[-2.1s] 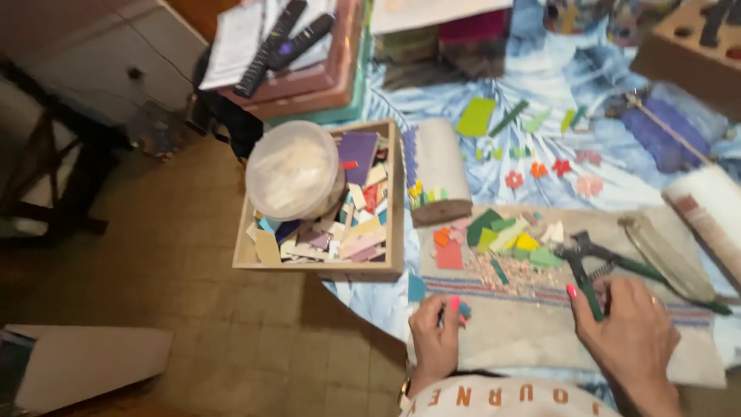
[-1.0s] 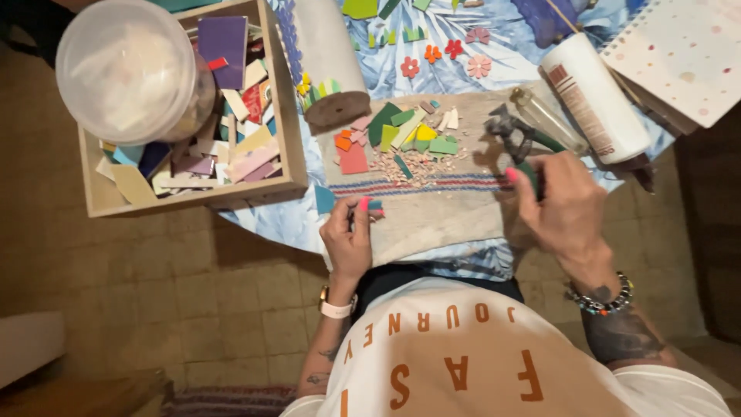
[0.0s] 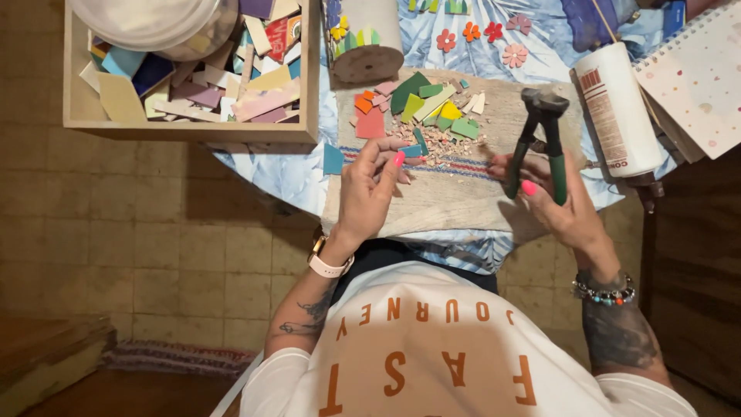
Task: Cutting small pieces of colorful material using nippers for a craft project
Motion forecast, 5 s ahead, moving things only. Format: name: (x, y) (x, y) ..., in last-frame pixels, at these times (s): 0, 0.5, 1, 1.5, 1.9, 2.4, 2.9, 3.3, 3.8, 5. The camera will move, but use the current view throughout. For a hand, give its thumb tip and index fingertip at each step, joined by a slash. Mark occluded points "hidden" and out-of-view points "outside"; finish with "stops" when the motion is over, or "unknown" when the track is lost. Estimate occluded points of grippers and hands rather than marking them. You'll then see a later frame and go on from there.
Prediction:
green-handled tile nippers: (541, 133) (483, 149) (468, 162) (464, 163) (463, 164) (466, 162) (466, 164) (466, 163) (471, 153) (430, 196)
small blue tile piece: (410, 152) (417, 167) (413, 169) (411, 168) (410, 169) (413, 167) (415, 167) (409, 167) (407, 164) hidden
left hand: (400, 156)/(404, 149) (408, 168)/(409, 164) (408, 171)/(410, 169) (407, 171)/(407, 170) (408, 171)/(408, 171) (364, 155)/(417, 147) (361, 153)/(419, 150) (358, 154)/(417, 151) (400, 181)/(405, 143) (436, 205)/(438, 148)
right hand: (522, 185)/(504, 153) (524, 172)/(499, 141) (504, 170)/(487, 154) (509, 175)/(488, 156) (500, 174)/(486, 161) (505, 173)/(501, 171) (506, 174)/(502, 173) (504, 172)/(503, 177) (501, 173)/(489, 161) (432, 208)/(434, 171)

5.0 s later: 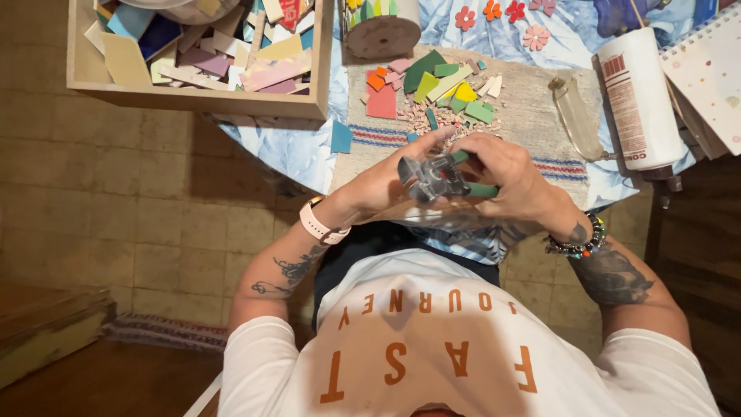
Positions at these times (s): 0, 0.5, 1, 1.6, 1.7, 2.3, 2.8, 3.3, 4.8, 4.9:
green-handled tile nippers: (442, 180) (456, 136) (489, 90) (476, 61) (477, 66) (472, 83) stops
small blue tile piece: hidden hidden hidden (411, 61) (415, 63) (426, 76) (427, 82) stops
left hand: (449, 189)/(454, 130) (430, 144)/(432, 162) (435, 99)/(437, 119) (401, 53)/(420, 78) (406, 57)/(417, 81) (416, 72)/(435, 70) (418, 81)/(435, 72) (414, 78)/(416, 94) stops
right hand: (444, 192)/(449, 154) (456, 151)/(456, 117) (476, 110)/(473, 81) (483, 92)/(478, 74) (490, 89)/(484, 69) (494, 104)/(488, 73) (494, 111)/(489, 81) (500, 110)/(490, 86) stops

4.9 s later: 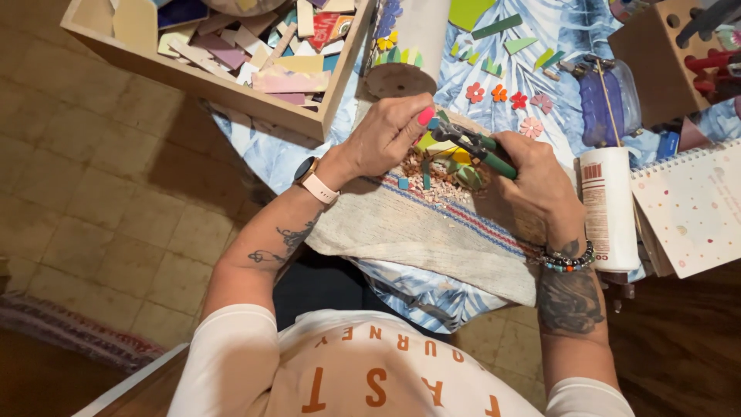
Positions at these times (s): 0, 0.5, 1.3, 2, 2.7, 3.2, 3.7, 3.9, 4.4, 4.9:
right hand: (492, 172)/(487, 145) (495, 170)/(487, 145) (495, 170)/(488, 147) (481, 166)/(480, 148) stops

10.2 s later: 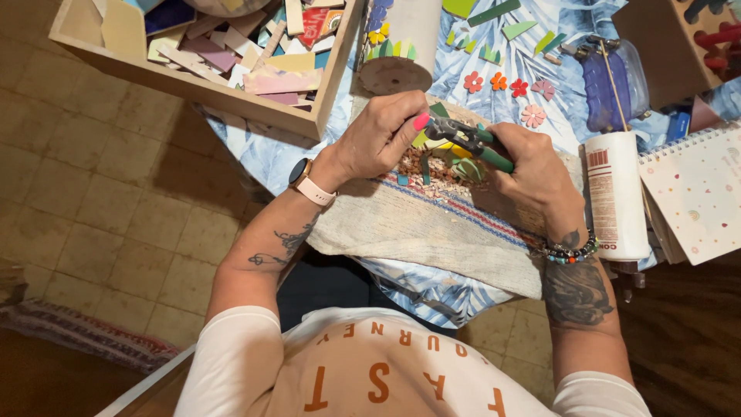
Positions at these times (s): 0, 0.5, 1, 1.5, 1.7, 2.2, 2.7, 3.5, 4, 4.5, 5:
left hand: (424, 116)/(423, 125) (424, 118)/(427, 125) (417, 123)/(438, 117) (419, 124)/(437, 121) (424, 117)/(431, 119) (425, 116)/(425, 126) (423, 118)/(431, 121) (429, 116)/(425, 124) (425, 114)/(423, 124) (421, 116)/(432, 118) (422, 119)/(435, 118)
right hand: (487, 163)/(485, 142) (484, 157)/(487, 142) (478, 160)/(480, 140) (480, 162)/(481, 145) (483, 159)/(481, 139) (482, 164)/(484, 141) (477, 158)/(482, 135) (480, 162)/(482, 139) (482, 159)/(482, 140) (481, 150)/(481, 132) (476, 155)/(480, 136)

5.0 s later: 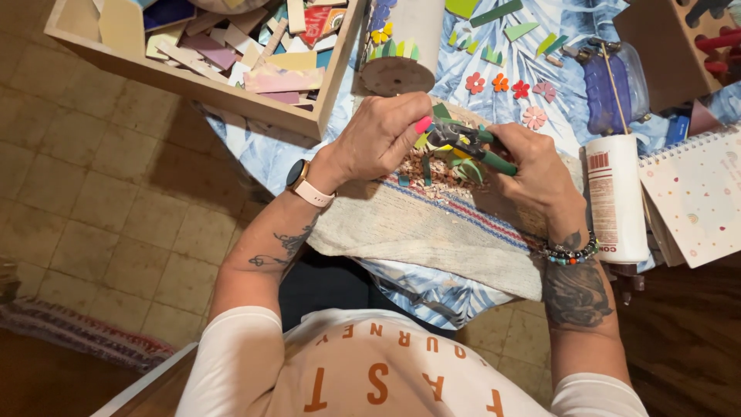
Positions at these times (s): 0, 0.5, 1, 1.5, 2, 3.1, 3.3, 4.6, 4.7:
left hand: (424, 121)/(437, 120) (420, 124)/(442, 119) (424, 135)/(436, 138) (434, 119)/(432, 125) (427, 118)/(437, 121) stops

